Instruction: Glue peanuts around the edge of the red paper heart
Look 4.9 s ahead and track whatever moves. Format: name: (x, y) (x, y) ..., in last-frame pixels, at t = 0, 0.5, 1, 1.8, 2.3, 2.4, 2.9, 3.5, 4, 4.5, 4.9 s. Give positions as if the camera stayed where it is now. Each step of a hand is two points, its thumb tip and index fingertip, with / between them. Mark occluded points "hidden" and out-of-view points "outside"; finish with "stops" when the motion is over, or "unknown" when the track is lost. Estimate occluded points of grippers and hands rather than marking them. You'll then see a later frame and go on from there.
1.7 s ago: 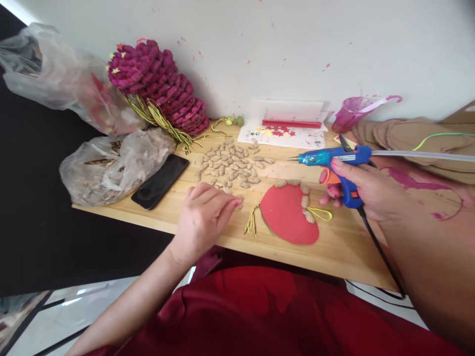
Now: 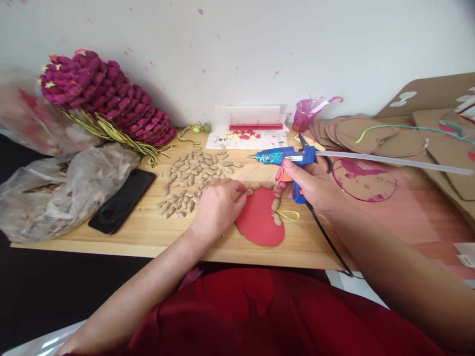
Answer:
blue hot glue gun: (289, 160) (286, 162) (285, 163) (285, 164) (286, 164) (286, 164) (288, 162) (287, 163) (290, 159) (310, 155) (305, 159)
peanut in shell: (248, 192) (245, 192) (246, 193) (246, 193) (246, 193) (246, 193) (242, 185) (250, 183) (247, 177) (248, 152) (247, 152)
left hand: (243, 194)/(245, 193) (241, 194)/(240, 194) (235, 206)/(239, 194) (245, 215)/(241, 194) (243, 234)/(240, 188) (242, 231)/(239, 187) (235, 186)/(240, 189) (247, 182)/(249, 183) (246, 176)/(246, 177) (250, 149)/(242, 158) (247, 148)/(241, 158)
right hand: (280, 157)/(282, 176) (276, 163)/(278, 184) (276, 164)/(276, 185) (276, 165)/(276, 185) (276, 165)/(279, 186) (276, 165)/(279, 186) (277, 162)/(279, 183) (277, 162)/(279, 183) (282, 158)/(281, 180) (299, 158)/(289, 171) (292, 165)/(289, 180)

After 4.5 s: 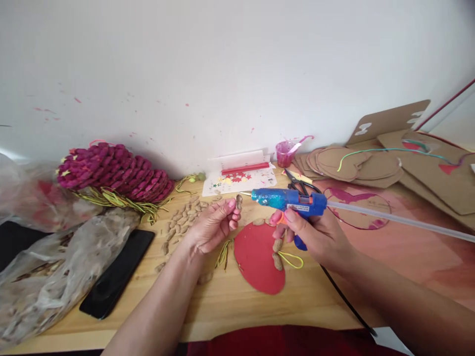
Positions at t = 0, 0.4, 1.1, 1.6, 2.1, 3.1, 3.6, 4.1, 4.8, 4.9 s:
blue hot glue gun: (293, 204) (290, 207) (290, 207) (290, 207) (290, 205) (289, 207) (286, 213) stops
left hand: (240, 202)/(235, 208) (237, 201)/(234, 209) (239, 204)/(231, 215) (239, 205)/(232, 214) (239, 205)/(231, 215) (236, 203)/(228, 215) (233, 201)/(226, 212) stops
right hand: (283, 210)/(279, 218) (279, 215)/(281, 228) (278, 216)/(281, 228) (278, 216)/(282, 228) (278, 214)/(283, 228) (278, 215)/(283, 228) (275, 224)/(278, 233) (275, 225)/(276, 231) (275, 224)/(280, 235) (275, 224)/(280, 235)

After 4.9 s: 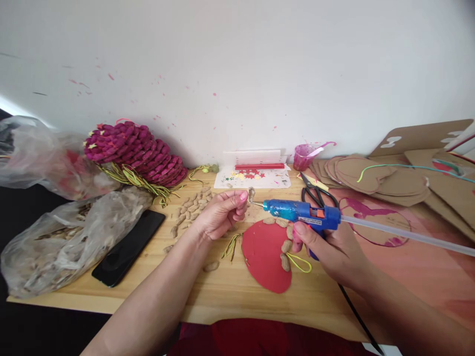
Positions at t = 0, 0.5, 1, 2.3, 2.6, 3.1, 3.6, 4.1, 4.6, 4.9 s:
blue hot glue gun: (305, 215) (306, 213) (304, 211) (299, 205) stops
peanut in shell: (251, 195) (251, 195) (252, 195) (259, 223) stops
left hand: (250, 195)/(238, 205) (251, 196)/(239, 205) (252, 195)/(243, 204) (255, 225)/(255, 226) (254, 226)/(255, 227) (254, 226)/(255, 228) (251, 230)/(254, 223) (252, 220)/(257, 222) (254, 223)/(255, 229) (254, 224)/(255, 230)
right hand: (293, 224)/(294, 236) (294, 222)/(297, 239) (292, 218)/(296, 231) (288, 205)/(288, 225) (287, 205)/(290, 224) (287, 205)/(289, 225) (287, 205)/(283, 220) stops

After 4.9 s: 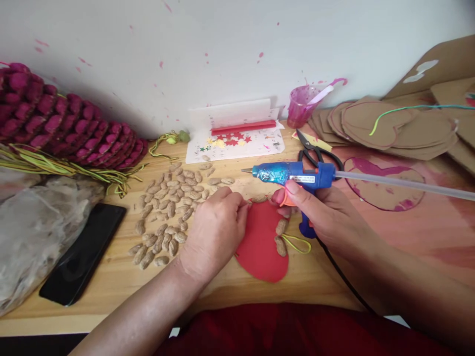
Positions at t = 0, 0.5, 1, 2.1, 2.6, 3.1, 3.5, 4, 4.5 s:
blue hot glue gun: (298, 178) (300, 178) (297, 179) (300, 176) (321, 164) (307, 169) (313, 160) (318, 160) (325, 157)
red paper heart: (262, 240) (262, 240) (262, 240) (262, 240) (262, 240) (262, 240) (280, 225) (282, 225) (277, 219)
peanut in shell: (247, 204) (248, 203) (248, 203) (244, 208) (246, 208) (246, 208) (249, 214) (250, 214) hidden
left hand: (241, 204)/(242, 212) (242, 204)/(243, 212) (243, 204)/(244, 212) (241, 213)/(246, 220) (234, 210)/(246, 204) (233, 240)/(252, 184) (241, 248)/(250, 204) (241, 224)/(251, 224) (248, 229)/(242, 220)
right hand: (284, 181)/(278, 198) (283, 182)/(278, 198) (283, 179)/(278, 198) (287, 178)/(280, 193) (307, 164)/(294, 177) (296, 169)/(292, 190) (304, 160)/(290, 170) (309, 158)/(294, 171) (315, 153)/(300, 173)

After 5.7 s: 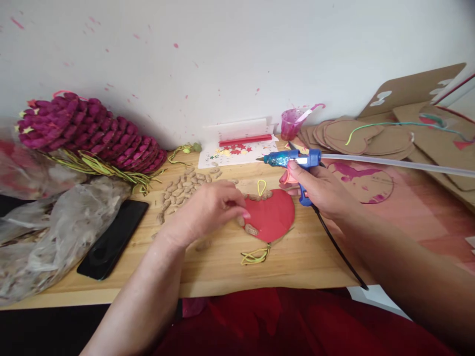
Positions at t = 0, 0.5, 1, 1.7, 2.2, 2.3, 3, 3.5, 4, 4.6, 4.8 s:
blue hot glue gun: (295, 162) (295, 162) (293, 162) (287, 167) (293, 163) (293, 162) (297, 161) (296, 160) (293, 161) (288, 165) (286, 166)
red paper heart: (269, 215) (256, 225) stops
peanut in shell: (252, 230) (241, 245) stops
left hand: (244, 208)/(241, 210) (215, 181)/(220, 183) (205, 171)/(206, 173) (210, 177)/(208, 184) (213, 206)/(220, 205) (213, 202)/(221, 201) (218, 192)/(223, 193) (216, 178)/(215, 183) (206, 171)/(207, 171) (165, 217)/(168, 214) (156, 236)/(162, 231)
right hand: (287, 160)/(284, 175) (285, 159)/(283, 165) (283, 159)/(283, 168) (282, 165)/(280, 177) (287, 160)/(282, 173) (287, 160)/(282, 171) (289, 157)/(284, 174) (289, 158)/(285, 172) (284, 161)/(280, 172) (278, 166)/(278, 173) (277, 169)/(278, 175)

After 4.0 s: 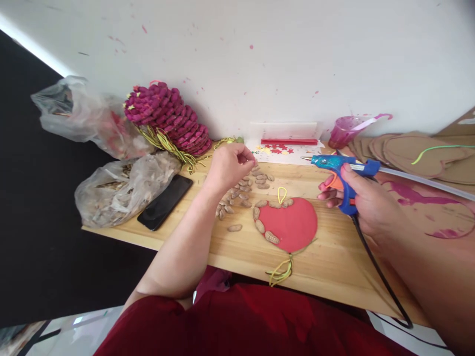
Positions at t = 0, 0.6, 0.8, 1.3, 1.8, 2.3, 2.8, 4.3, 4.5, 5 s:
blue hot glue gun: (347, 168) (340, 170) stops
peanut in shell: hidden hidden hidden hidden (214, 219) (222, 231) (223, 233) (301, 201) stops
left hand: (251, 163)/(252, 163) (211, 194)/(213, 193) (200, 209)/(203, 206) (210, 220)/(212, 219) (208, 220)/(217, 221) (215, 228)/(220, 227) (220, 231)/(223, 233) (296, 198)/(298, 201) stops
right hand: (338, 165)/(326, 177) (332, 169)/(323, 178) (330, 171)/(324, 180) (329, 173)/(324, 179) (325, 167)/(322, 179) (327, 171)/(321, 179) (324, 167)/(322, 178) (329, 164)/(321, 184) stops

